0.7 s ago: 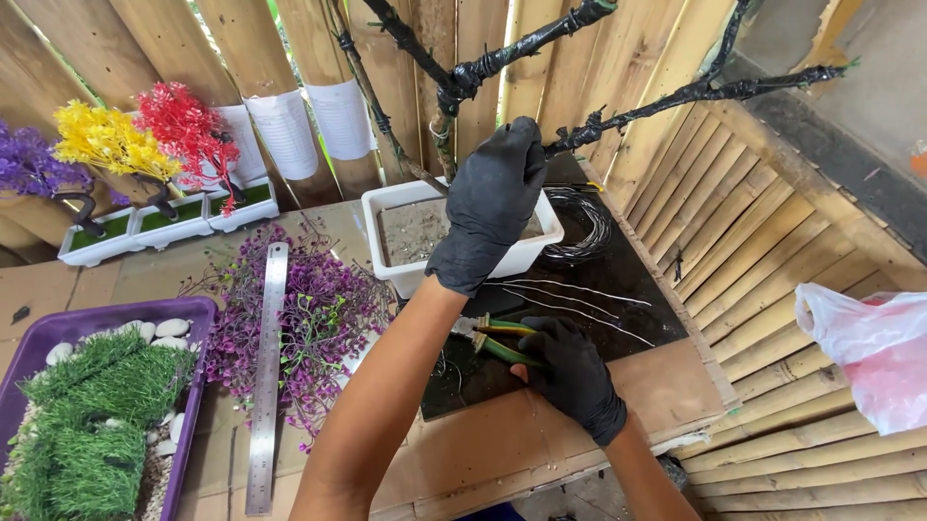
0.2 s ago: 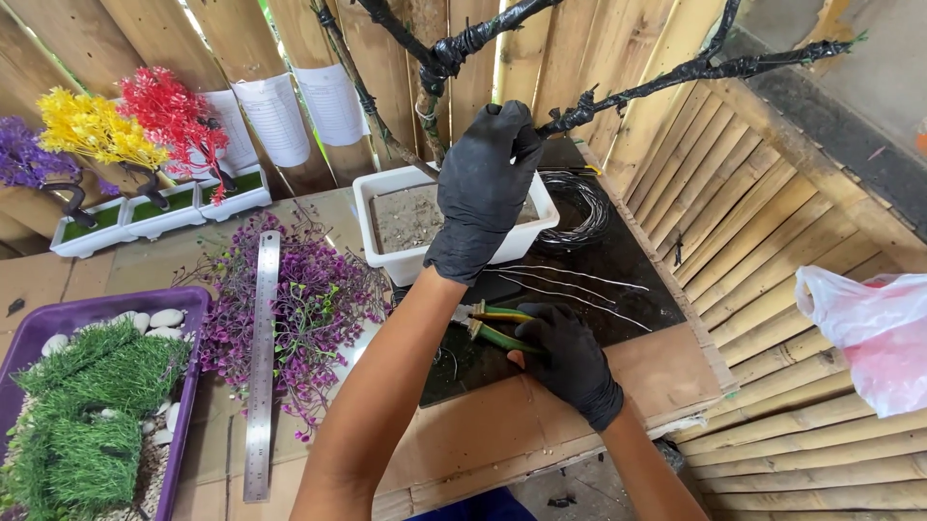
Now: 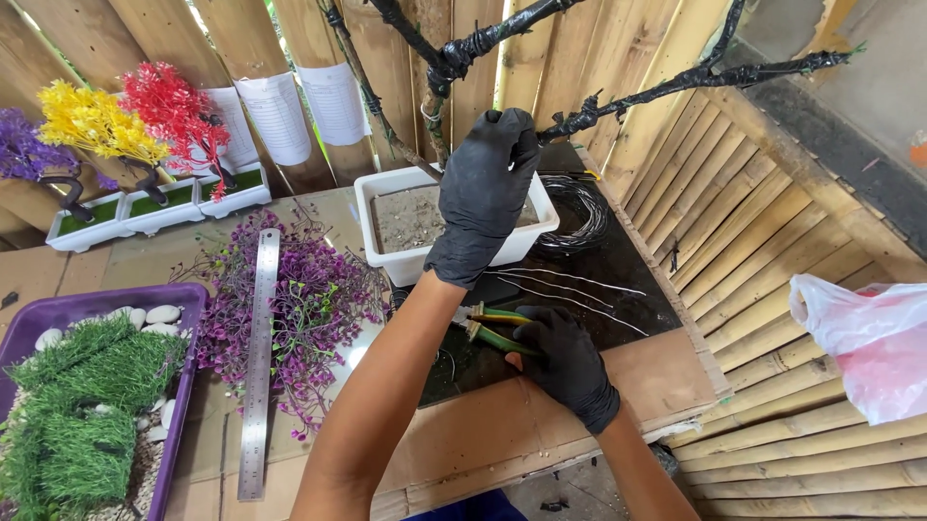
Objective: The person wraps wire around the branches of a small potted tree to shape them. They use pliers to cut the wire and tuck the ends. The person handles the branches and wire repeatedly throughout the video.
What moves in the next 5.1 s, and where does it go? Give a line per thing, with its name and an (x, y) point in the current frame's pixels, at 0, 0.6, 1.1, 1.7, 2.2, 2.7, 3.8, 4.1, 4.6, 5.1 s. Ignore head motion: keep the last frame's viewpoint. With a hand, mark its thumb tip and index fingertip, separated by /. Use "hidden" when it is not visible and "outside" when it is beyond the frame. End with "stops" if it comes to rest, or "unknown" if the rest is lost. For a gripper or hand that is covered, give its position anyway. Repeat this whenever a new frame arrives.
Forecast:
short piece of silver wire: (556, 287) (556, 287) (556, 287) (556, 287) (549, 281) (548, 289) (526, 274) (520, 283) (455, 270) (474, 174)
left hand: (529, 140)/(526, 116) (477, 331)/(473, 306) (463, 315)/(450, 314) (468, 218)/(443, 210) (450, 212)/(438, 205) (460, 176)/(441, 184) (456, 296)/(448, 284) (461, 306)/(452, 292) (426, 270)/(429, 264) (459, 204)/(450, 215)
right hand: (504, 353)/(514, 333) (511, 349)/(519, 336) (536, 329)/(540, 317) (582, 296)/(589, 300) (587, 285)/(589, 282) (593, 288)/(580, 285) (591, 258)/(572, 262) (586, 267)/(572, 262) (480, 266)/(491, 265) (469, 192)/(473, 178)

